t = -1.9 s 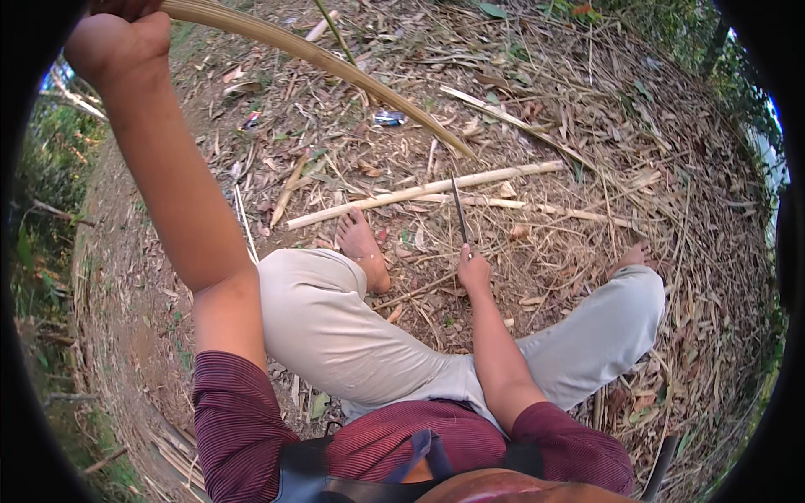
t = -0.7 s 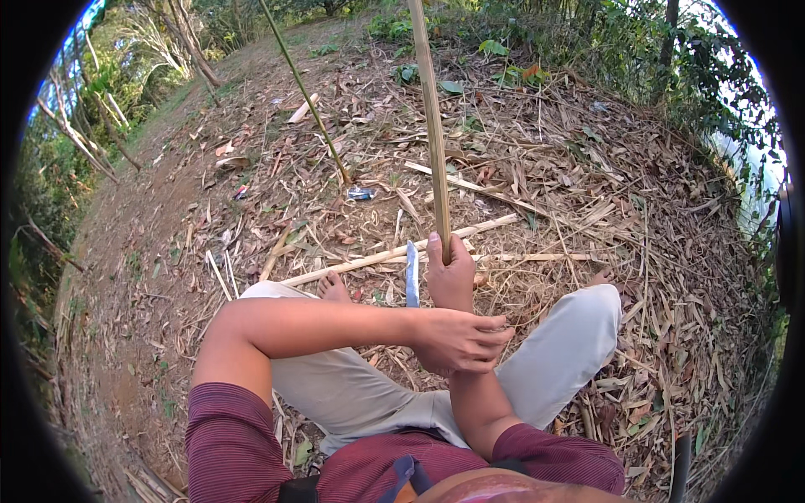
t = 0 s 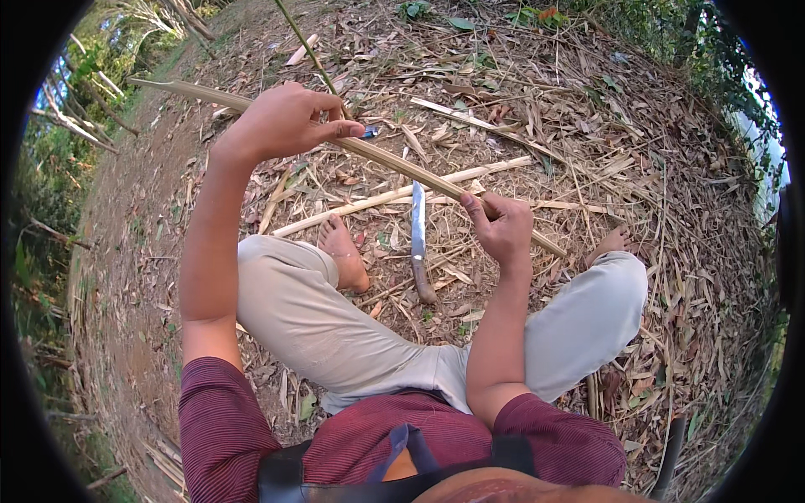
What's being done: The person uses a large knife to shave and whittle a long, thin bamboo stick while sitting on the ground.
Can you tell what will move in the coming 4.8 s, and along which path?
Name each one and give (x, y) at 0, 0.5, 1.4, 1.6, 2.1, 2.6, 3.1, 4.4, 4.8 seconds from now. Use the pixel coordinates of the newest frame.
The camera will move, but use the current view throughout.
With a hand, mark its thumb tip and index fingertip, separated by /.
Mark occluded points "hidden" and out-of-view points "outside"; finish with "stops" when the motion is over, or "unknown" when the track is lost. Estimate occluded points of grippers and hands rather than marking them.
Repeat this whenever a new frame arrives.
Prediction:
large knife with wooden handle: (418, 244) (418, 244) (418, 244) (418, 244) (418, 244) (418, 244) (418, 244) outside (379, 181)
long thin bamboo stick: (371, 151) (369, 110) (332, 77) (337, 96) (404, 95) (448, 91) (422, 84) (397, 41) (394, 73)
left hand: (364, 131)/(332, 128) (352, 111)/(329, 144) outside (272, 3)/outside (383, 84)/(404, 113) (441, 145)/(447, 155) (405, 117)/(424, 122) (368, 121)/(397, 128) (404, 181)/(409, 200)
right hand: (463, 197)/(487, 223) (474, 425)/(429, 398) (390, 204)/(405, 175) (392, 209)/(394, 195) (415, 195)/(394, 182) (438, 185)/(424, 170) (423, 202)/(423, 212) (425, 80)/(422, 45) (467, 186)/(460, 145)

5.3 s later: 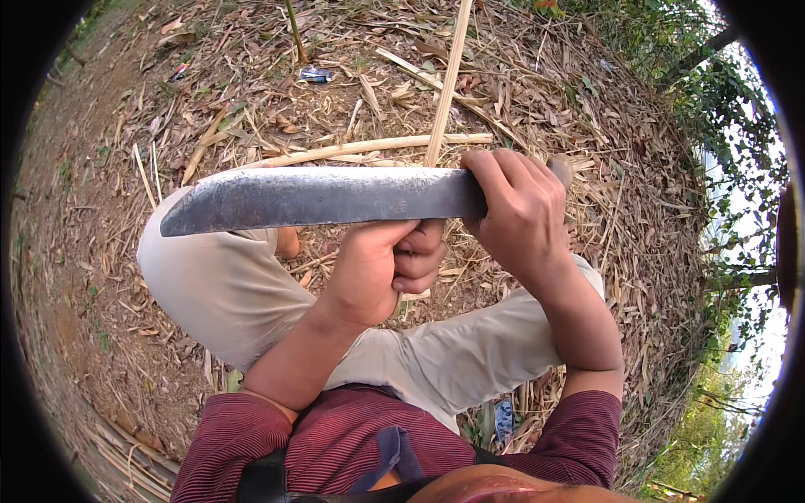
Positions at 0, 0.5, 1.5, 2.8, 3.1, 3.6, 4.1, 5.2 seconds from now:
large knife with wooden handle: (371, 195) (372, 217) (444, 113) (508, 59) (391, 198) (538, 50) (476, 128) (570, 67)
long thin bamboo stick: (452, 73) (443, 83) (451, 72) (473, 75) (443, 59) (526, 79) (498, 84) (507, 64)
left hand: (419, 195)/(409, 235) (414, 196)/(427, 194) (415, 194)/(423, 214) (423, 213)/(432, 230) (415, 200)/(422, 217) (439, 253)/(441, 271) (435, 239)/(438, 259) (417, 236)/(423, 259)
right hand: (474, 188)/(478, 171) (469, 190)/(467, 182) (509, 141)/(519, 147) (540, 94)/(545, 105) (460, 188)/(472, 186) (555, 97)/(559, 105) (532, 145)/(537, 139) (569, 125)/(570, 134)

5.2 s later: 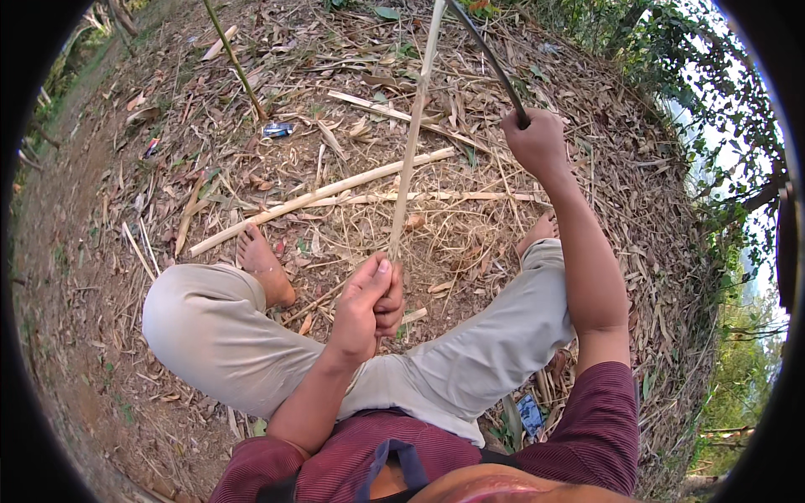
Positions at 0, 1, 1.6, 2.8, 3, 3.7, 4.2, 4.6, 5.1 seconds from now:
large knife with wooden handle: (493, 63) (350, 219) (347, 234) (459, 82) (413, 100) (466, 75) (467, 94) (549, 110) (618, 143)
long thin bamboo stick: (424, 83) (421, 84) (415, 89) (429, 98) (416, 80) (447, 95) (457, 139) (421, 258) (405, 297)
left hand: (383, 260)/(394, 279) (393, 218)/(416, 235) (402, 227)/(416, 233) (401, 238)/(419, 256) (400, 233)/(414, 249) (417, 243)/(430, 259) (387, 303)/(391, 322) (297, 411)/(300, 428) (278, 446)/(279, 458)
right hand: (508, 118)/(512, 127) (439, 196)/(432, 174) (436, 195)/(431, 183) (491, 105)/(496, 112) (469, 133)/(481, 137) (502, 113)/(509, 116) (508, 121)/(515, 120) (576, 138)/(580, 139) (602, 161)/(605, 168)

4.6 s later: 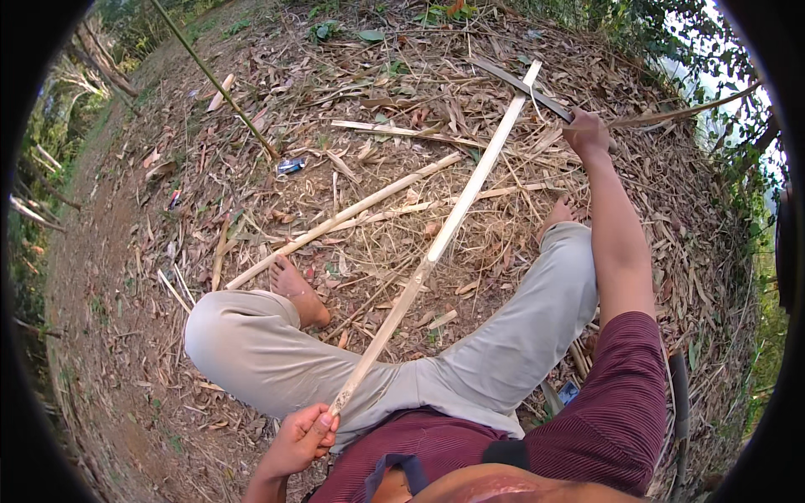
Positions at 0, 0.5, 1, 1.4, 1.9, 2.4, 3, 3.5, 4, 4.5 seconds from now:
large knife with wooden handle: (538, 97) (614, 114) (546, 62) (472, 56) (394, 205) (402, 204) (405, 177) (493, 74) (623, 102) (545, 98)
long thin bamboo stick: (431, 258) (424, 297) (477, 151) (438, 98) (408, 99) (399, 110) (386, 125) (424, 199) (441, 297) (457, 214)
left hand: (329, 411)/(333, 428) (313, 448)/(315, 460) (404, 316)/(410, 330) (414, 201)/(428, 224) (393, 238)/(404, 266) (384, 266)/(396, 294) (381, 281)/(387, 304) (347, 362)/(345, 390) (306, 440)/(301, 458) (371, 366)/(370, 387)
right hand: (570, 119)/(575, 119) (602, 136)/(607, 142) (529, 74)/(512, 88) (486, 88)/(459, 120) (428, 214)/(463, 178) (432, 182)/(465, 158) (432, 181)/(463, 163) (511, 97)/(531, 112) (609, 106)/(612, 127) (551, 78)/(520, 104)

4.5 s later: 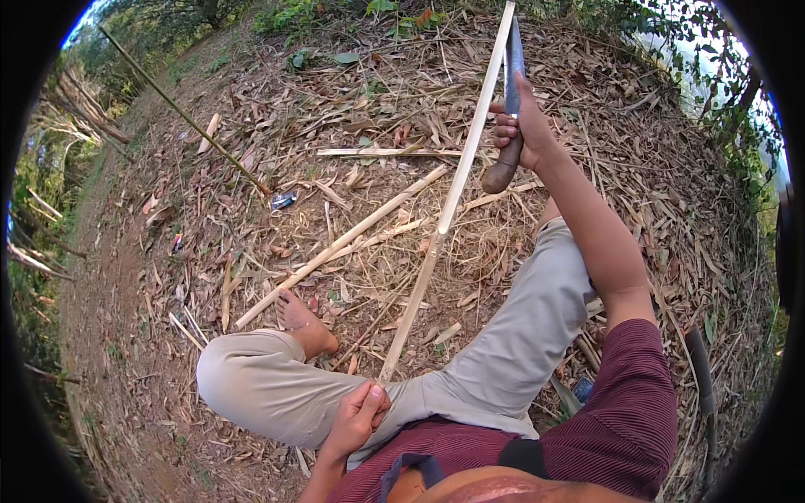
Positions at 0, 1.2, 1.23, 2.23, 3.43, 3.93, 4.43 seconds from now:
large knife with wooden handle: (513, 98) (351, 227) (346, 242) (459, 89) (351, 217) (349, 210) (350, 223)
long thin bamboo stick: (441, 231) (388, 188) (384, 188) (400, 273) (345, 195) (354, 227) (364, 261)
left hand: (377, 389)/(379, 408) (375, 277)/(389, 300) (374, 279)/(388, 302) (361, 391)/(370, 415) (357, 261)/(373, 276) (359, 259)/(374, 271) (355, 271)/(374, 286)
right hand: (515, 76)/(490, 109) (395, 236)/(434, 204) (394, 244)/(434, 208) (482, 126)/(510, 128) (393, 232)/(424, 208) (384, 218)/(417, 196) (385, 234)/(368, 215)

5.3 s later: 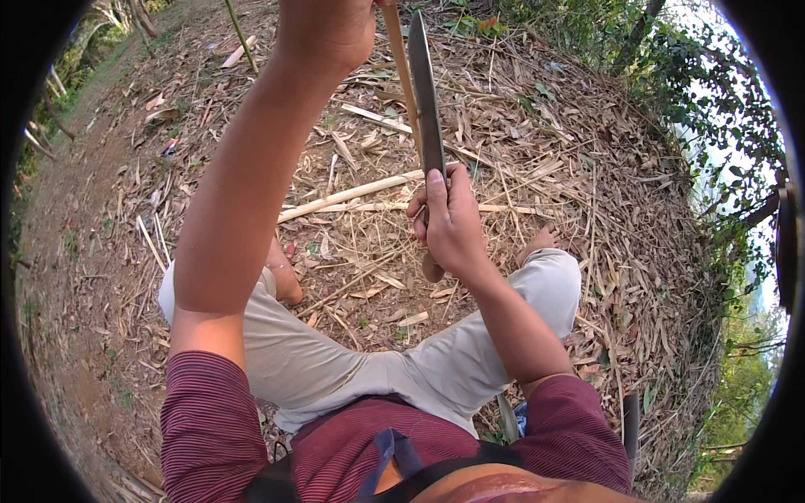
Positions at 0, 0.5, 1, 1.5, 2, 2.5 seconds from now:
large knife with wooden handle: (431, 141) (456, 159) (472, 149) (504, 135) (425, 194) (454, 184)
long thin bamboo stick: (398, 53) (410, 51) (390, 57) (392, 65) (384, 94) (244, 23)
right hand: (430, 169)/(425, 178) (458, 195)/(446, 198) (474, 194)/(454, 201) (487, 192)/(460, 202) (440, 224)/(435, 239) (431, 200)/(446, 193)

